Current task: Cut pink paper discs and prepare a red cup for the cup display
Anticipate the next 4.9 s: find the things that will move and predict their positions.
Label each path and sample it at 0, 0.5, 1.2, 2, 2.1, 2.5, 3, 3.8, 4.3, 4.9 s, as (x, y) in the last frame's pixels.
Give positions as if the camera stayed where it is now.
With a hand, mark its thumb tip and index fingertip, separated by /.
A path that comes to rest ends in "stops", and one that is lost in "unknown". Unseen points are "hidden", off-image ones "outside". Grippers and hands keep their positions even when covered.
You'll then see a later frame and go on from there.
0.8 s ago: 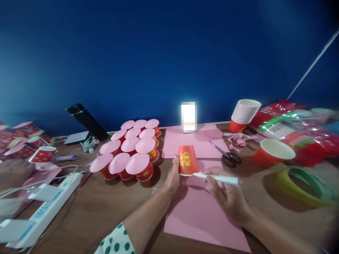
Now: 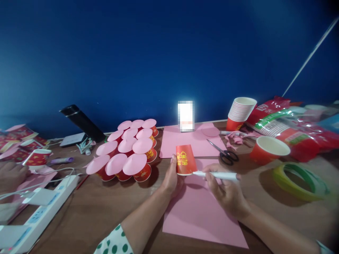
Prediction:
left hand: (178, 153)/(187, 155) (177, 154)/(186, 155) (176, 154)/(187, 156) (180, 157)/(185, 156) (181, 157)/(186, 156) (182, 158)/(187, 156) stops

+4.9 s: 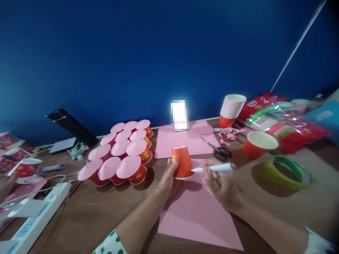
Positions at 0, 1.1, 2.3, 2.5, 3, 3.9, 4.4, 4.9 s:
left hand: (177, 159)/(183, 159) (176, 157)/(183, 158) (174, 159)/(183, 157) (176, 160)/(183, 157) (177, 160)/(184, 159) (176, 158)/(183, 158) (176, 157)/(185, 159) (170, 153)/(183, 155)
right hand: (205, 167)/(202, 173) (205, 165)/(202, 172) (204, 167)/(202, 175) (204, 167)/(203, 174) (205, 166)/(203, 173) (205, 166)/(203, 172) (205, 166)/(203, 172) (212, 164)/(205, 163)

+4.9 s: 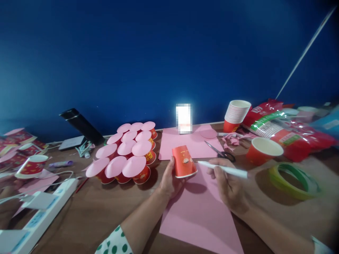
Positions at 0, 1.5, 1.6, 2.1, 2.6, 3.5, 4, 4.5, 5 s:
white marker pen: (222, 169) (213, 179) (213, 179) (211, 178) (212, 176) (213, 175) (213, 174) stops
right hand: (215, 166)/(209, 166) (204, 178)/(203, 183) (204, 178)/(203, 183) (202, 177)/(202, 183) (205, 174)/(204, 182) (205, 174)/(203, 181) (205, 173)/(203, 180) (206, 172)/(204, 178) (206, 172)/(204, 176)

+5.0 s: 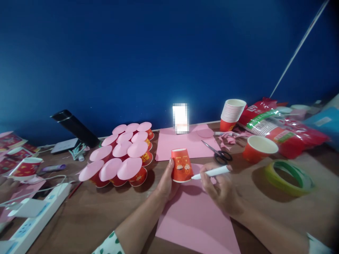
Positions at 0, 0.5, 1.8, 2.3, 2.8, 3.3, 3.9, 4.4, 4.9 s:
white marker pen: (211, 173) (213, 171) (210, 172) (213, 171) (213, 171) (212, 171) (213, 171) (221, 169) (217, 179)
left hand: (173, 158)/(183, 160) (176, 158)/(187, 161) (175, 160)/(186, 166) (173, 159)/(184, 164) (175, 160)/(187, 166) (173, 159)/(184, 163) (175, 160)/(184, 165) (173, 157)/(184, 161) (173, 157)/(186, 162)
right hand: (204, 173)/(202, 177) (205, 171)/(204, 177) (204, 171)/(202, 177) (205, 171)/(203, 177) (205, 171)/(203, 175) (206, 171)/(204, 177) (205, 171)/(203, 176) (211, 167)/(209, 174) (208, 176)/(205, 180)

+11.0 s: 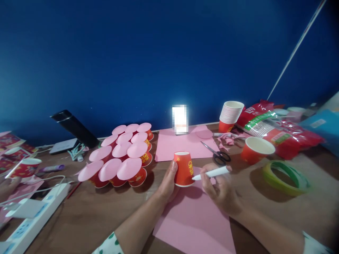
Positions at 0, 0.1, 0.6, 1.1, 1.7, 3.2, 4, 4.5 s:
red paper cup with gold print: (183, 169) (183, 169) (182, 168) (183, 169) (177, 160) (185, 163) (182, 162) (184, 160)
white marker pen: (211, 174) (210, 174) (209, 173) (218, 172) (206, 171) (205, 168) (202, 171) (205, 167)
left hand: (176, 160)/(186, 162) (175, 159)/(186, 164) (174, 159)/(186, 163) (172, 158)/(186, 163) (170, 156)/(177, 154) (176, 161)/(177, 155) (177, 160)/(176, 153) (175, 160)/(173, 152)
right hand: (204, 173)/(202, 178) (203, 173)/(201, 178) (204, 174)/(201, 179) (210, 169)/(208, 176) (200, 170)/(195, 163) (200, 168)/(196, 159) (197, 172)/(192, 163) (199, 169)/(195, 160)

